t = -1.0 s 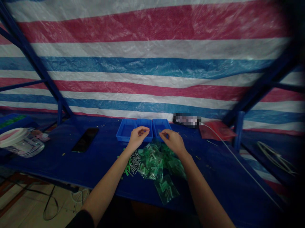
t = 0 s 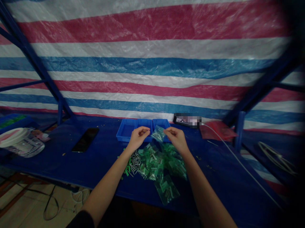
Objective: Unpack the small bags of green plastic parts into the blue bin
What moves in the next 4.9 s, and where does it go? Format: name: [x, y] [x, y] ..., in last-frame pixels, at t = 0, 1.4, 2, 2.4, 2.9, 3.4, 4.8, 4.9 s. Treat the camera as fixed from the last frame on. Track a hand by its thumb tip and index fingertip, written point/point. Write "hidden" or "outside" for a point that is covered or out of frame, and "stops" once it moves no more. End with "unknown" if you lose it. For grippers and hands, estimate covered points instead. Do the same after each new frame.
small bag of green parts: [159, 134] [153, 130] [153, 128] [159, 130] [162, 130] [162, 132] hidden hidden
left hand: [150, 132]/[150, 130] [147, 125]/[150, 130] [151, 132]/[151, 130] [149, 131]/[150, 130] [148, 131]/[149, 130] [148, 130]/[148, 129] [151, 130]/[151, 132] [152, 131]/[152, 132]
right hand: [163, 130]/[165, 134] [161, 131]/[159, 130] [159, 131]/[159, 127] [164, 129]/[164, 126] [169, 130]/[168, 127] [175, 147]/[173, 138] [164, 130]/[161, 126] [162, 131]/[161, 125]

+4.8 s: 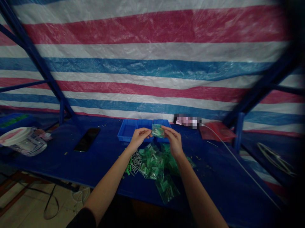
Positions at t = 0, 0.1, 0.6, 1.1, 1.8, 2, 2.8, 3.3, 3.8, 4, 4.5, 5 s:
small bag of green parts: hidden hidden hidden hidden hidden hidden hidden hidden [166, 148] [167, 148] [166, 147] [162, 133]
right hand: [165, 130]/[161, 127] [163, 131]/[162, 125] [162, 132]/[162, 126] [161, 133]/[161, 131] [157, 135]/[158, 131] [160, 133]/[159, 133] [165, 133]/[163, 131] [165, 145]/[164, 143] [167, 152]/[168, 144] [167, 153]/[168, 144] [172, 146]/[171, 146] [168, 137]/[166, 135]

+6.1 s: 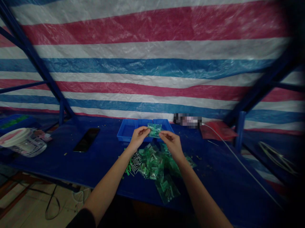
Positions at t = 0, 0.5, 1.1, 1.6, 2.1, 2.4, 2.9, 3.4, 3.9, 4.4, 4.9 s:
small bag of green parts: [154, 130] [156, 132] [156, 131] [163, 130] [163, 132] [163, 132] [163, 132] [163, 132] hidden hidden hidden
small bag of green parts: hidden hidden hidden [165, 148] [165, 148] [165, 148] [165, 148] [165, 146] [162, 134] [156, 130] [156, 131]
right hand: [159, 134]/[159, 133] [163, 132]/[160, 130] [161, 133]/[159, 130] [169, 131]/[168, 128] [171, 131]/[171, 130] [166, 144]/[166, 144] [166, 152]/[167, 144] [167, 149]/[170, 148] [166, 135]/[167, 137] [159, 133]/[159, 135] [161, 132]/[161, 134]

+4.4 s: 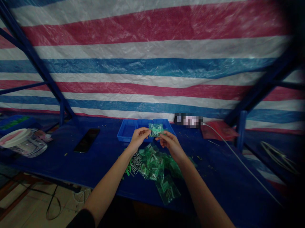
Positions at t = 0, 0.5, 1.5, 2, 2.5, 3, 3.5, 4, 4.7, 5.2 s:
small bag of green parts: [156, 130] [156, 131] [157, 132] [158, 132] [165, 131] [164, 132] [164, 132] hidden hidden hidden
small bag of green parts: hidden hidden hidden hidden hidden [189, 162] [185, 159] [167, 132] [155, 130] [156, 130]
right hand: [159, 133]/[160, 135] [161, 133]/[161, 134] [163, 132]/[162, 128] [165, 131]/[164, 128] [173, 131]/[172, 127] [181, 143]/[181, 139] [187, 161]/[190, 157] [170, 132]/[172, 128] [159, 131]/[160, 131] [159, 131]/[160, 131]

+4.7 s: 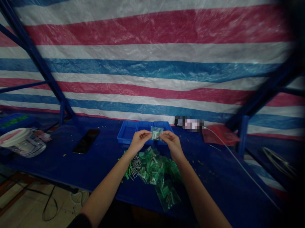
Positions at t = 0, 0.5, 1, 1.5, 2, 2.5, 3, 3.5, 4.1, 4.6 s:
small bag of green parts: [156, 133] [157, 134] [156, 133] [157, 135] [163, 134] [166, 132] [164, 133] [164, 133] [164, 133] hidden
small bag of green parts: hidden hidden hidden hidden hidden hidden hidden [156, 152] [157, 150] [160, 131]
right hand: [160, 134]/[161, 134] [160, 134]/[161, 134] [161, 135]/[161, 134] [162, 135]/[160, 133] [167, 132]/[166, 130] [172, 131]/[171, 129] [164, 137]/[161, 135] [154, 152]/[157, 152] [159, 147]/[161, 148] [164, 133]/[166, 135]

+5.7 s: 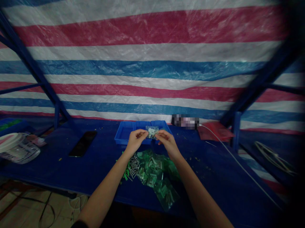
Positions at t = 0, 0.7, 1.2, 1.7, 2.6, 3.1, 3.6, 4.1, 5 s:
small bag of green parts: [152, 132] [152, 134] [160, 132] [161, 133] [160, 132] [160, 133] [161, 132] [161, 132] hidden
small bag of green parts: hidden hidden hidden hidden hidden hidden hidden [155, 159] [160, 136]
right hand: [155, 134]/[156, 134] [156, 134]/[155, 133] [164, 131]/[163, 130] [168, 132]/[166, 130] [165, 132]/[164, 131] [164, 133]/[163, 131] [158, 139]/[156, 137] [154, 161]/[153, 155] [164, 135]/[164, 130]

